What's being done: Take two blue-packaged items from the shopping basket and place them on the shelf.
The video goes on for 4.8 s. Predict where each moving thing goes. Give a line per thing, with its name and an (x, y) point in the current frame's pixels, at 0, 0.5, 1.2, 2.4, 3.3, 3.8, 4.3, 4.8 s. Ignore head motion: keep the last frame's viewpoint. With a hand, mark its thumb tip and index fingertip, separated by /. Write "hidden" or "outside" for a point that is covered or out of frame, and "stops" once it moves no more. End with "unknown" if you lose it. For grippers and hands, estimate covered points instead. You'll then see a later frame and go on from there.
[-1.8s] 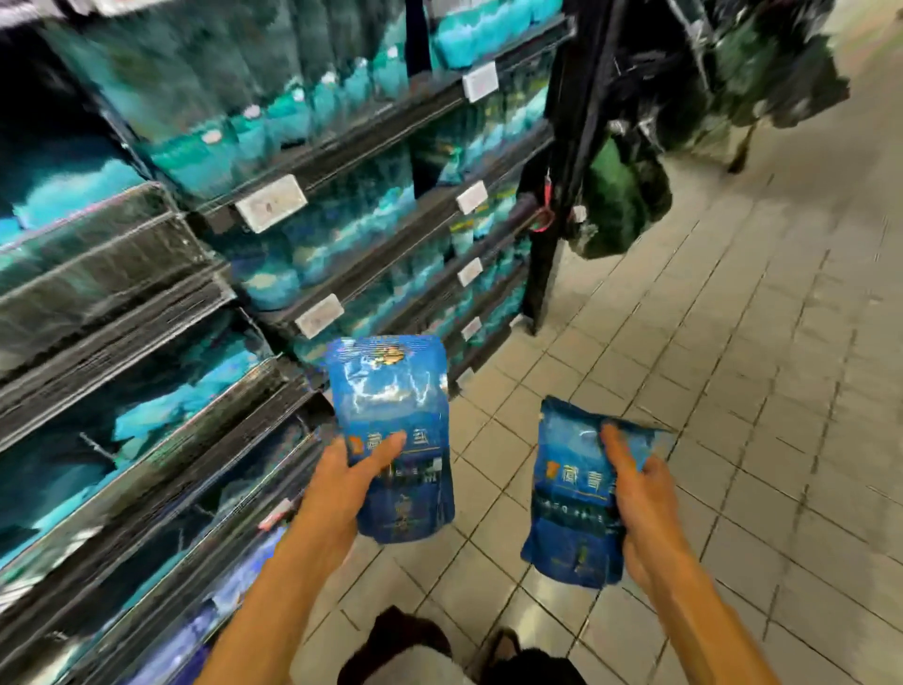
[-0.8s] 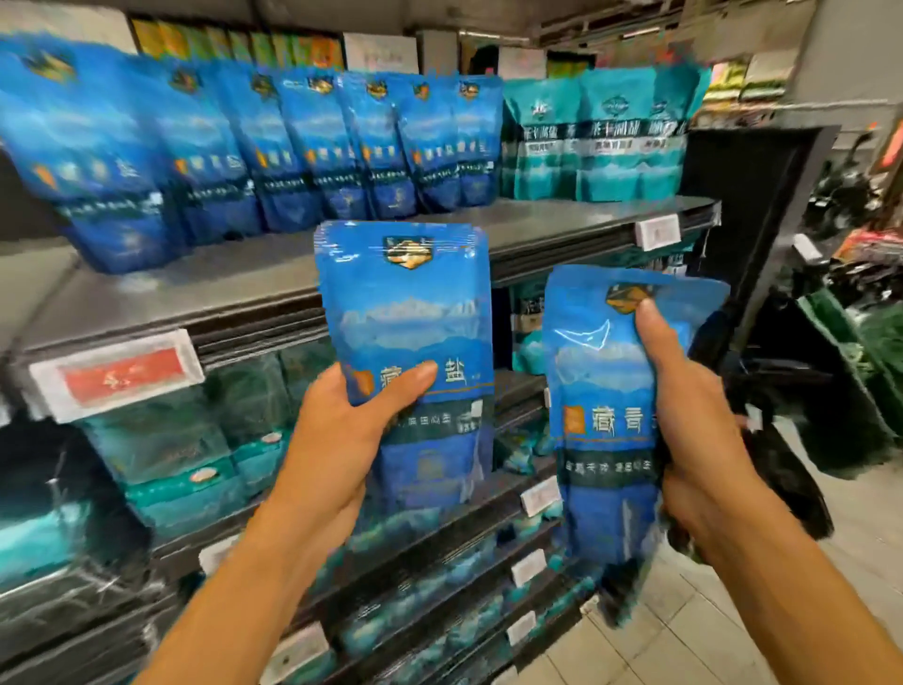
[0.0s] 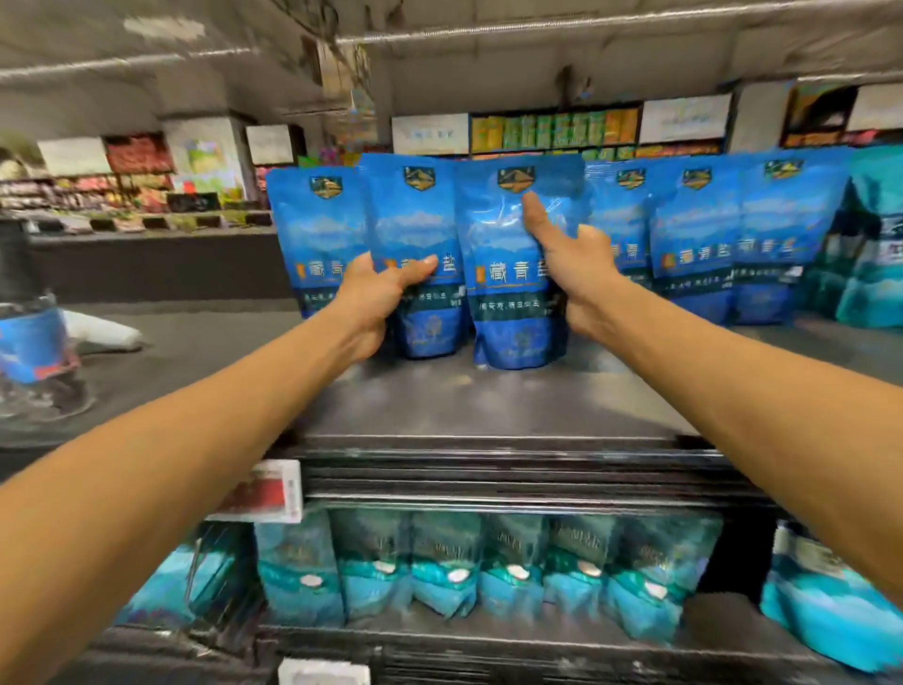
blue salt pouch: (516, 263) (507, 259) (490, 255) hidden hidden hidden hidden hidden
left hand: (433, 268)/(433, 258) (430, 332)/(370, 331) (440, 337)/(386, 324) outside unknown
right hand: (514, 198)/(517, 231) (504, 326)/(525, 319) (489, 311)/(530, 306) outside outside outside outside outside

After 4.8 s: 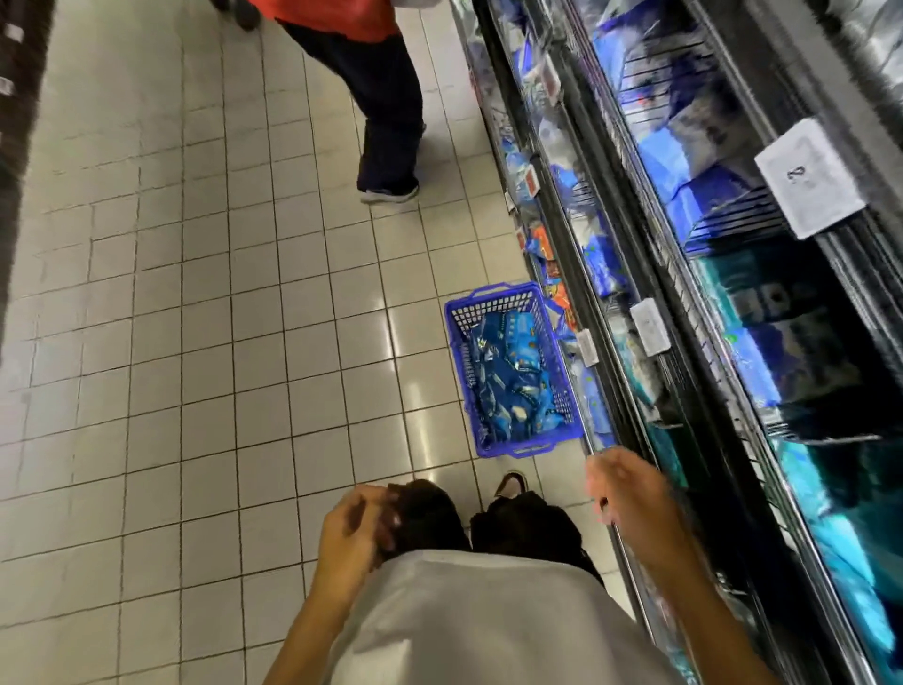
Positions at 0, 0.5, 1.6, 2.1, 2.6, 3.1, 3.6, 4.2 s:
blue salt pouch: hidden hidden (511, 327) (510, 338) (509, 350) (476, 325) (444, 273) (407, 187)
blue salt pouch: hidden hidden (524, 366) (522, 380) (520, 388) (515, 359) (530, 302) (594, 245)
left hand: (379, 496)/(398, 503) (428, 346)/(441, 353) (505, 322)/(494, 327) unknown
right hand: (591, 467)/(591, 482) (536, 387)/(532, 389) (517, 373)/(523, 376) (527, 377)/(525, 381) (517, 387)/(524, 383) (514, 354)/(520, 352) (529, 298)/(538, 290) (598, 231)/(615, 222)

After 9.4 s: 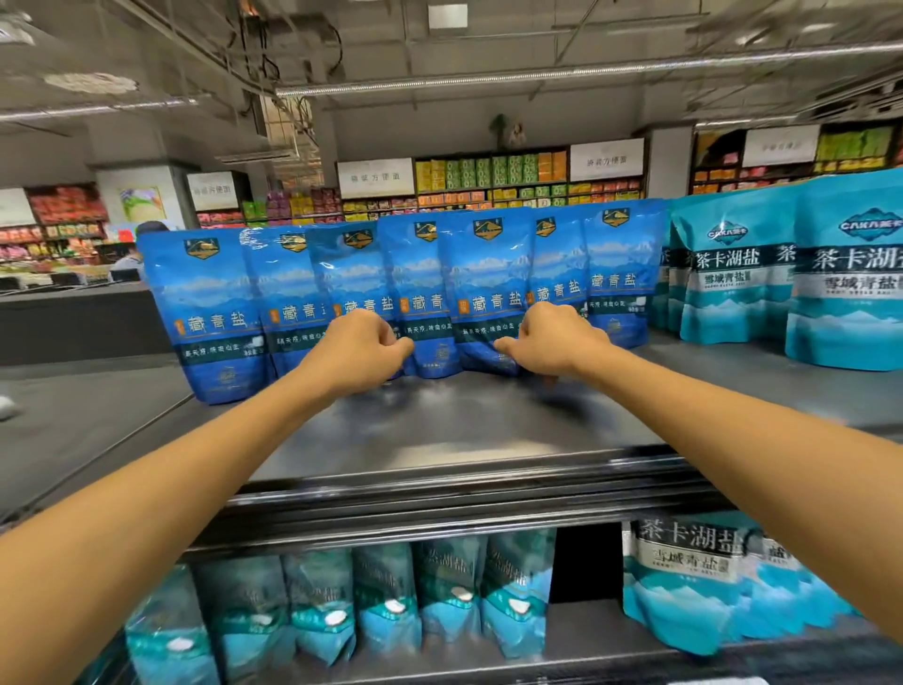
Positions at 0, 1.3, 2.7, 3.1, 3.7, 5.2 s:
left hand: (403, 337)/(375, 367) outside unknown
right hand: (496, 338)/(532, 356) outside unknown

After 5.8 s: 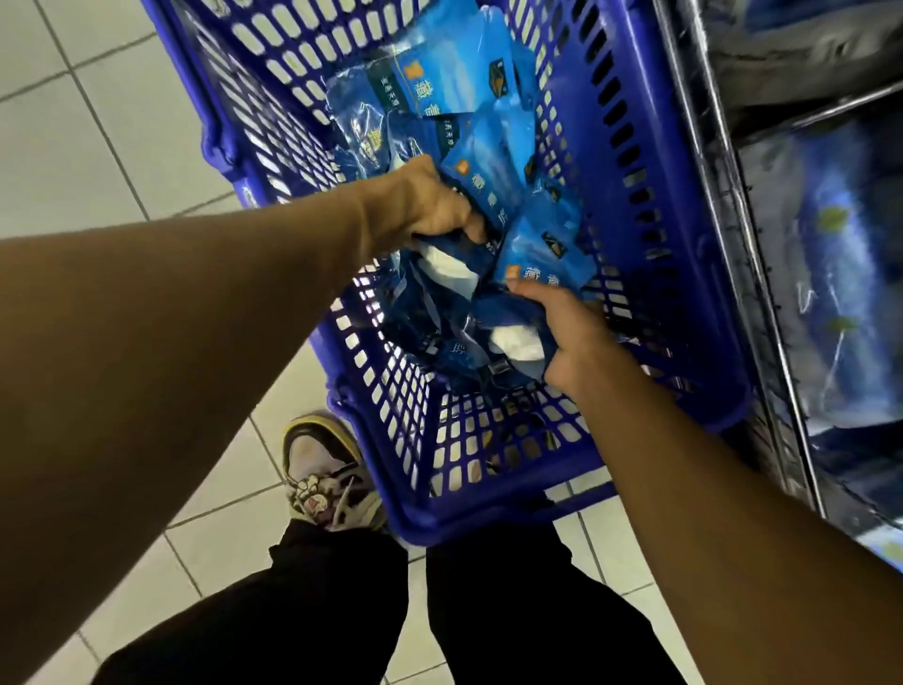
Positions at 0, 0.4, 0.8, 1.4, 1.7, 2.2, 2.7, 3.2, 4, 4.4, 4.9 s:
blue salt pouch: (533, 275) (537, 345) hidden hidden hidden hidden hidden hidden hidden hidden hidden
left hand: (482, 241)/(476, 218) (330, 384)/(380, 306) unknown
right hand: (498, 285)/(518, 288) (560, 321)/(548, 292) unknown

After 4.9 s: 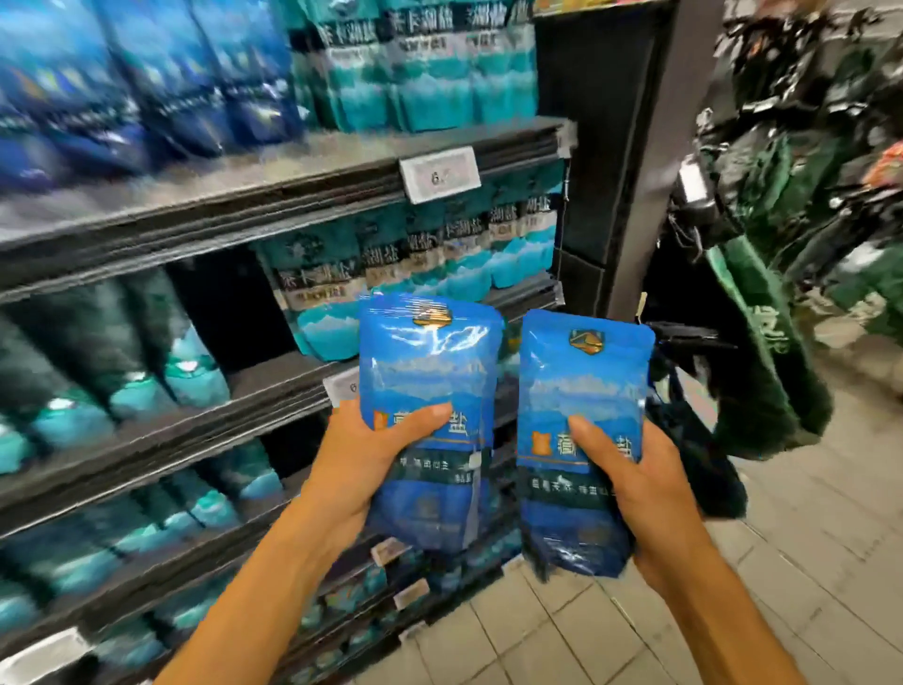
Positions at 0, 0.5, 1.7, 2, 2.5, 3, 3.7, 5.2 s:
blue salt pouch: (427, 421) (155, 82) (169, 60) (170, 60) (168, 51) stops
blue salt pouch: (580, 442) (347, 99) (271, 66) (270, 66) (283, 48) (301, 25) (273, 11) (261, 67)
left hand: (447, 415)/(438, 381) (184, 73)/(182, 63) (218, 144)/(154, 138) (222, 142)/(149, 122) (282, 130)/(249, 112) (304, 118)/(297, 121) (277, 108)/(282, 106) (244, 131)/(226, 156)
right hand: (579, 425)/(570, 405) (330, 90)/(338, 90) (277, 110)/(268, 99) (273, 102)/(265, 96) (280, 81)/(274, 83) (298, 43)/(288, 52) (268, 51)/(262, 52) (262, 107)/(272, 102)

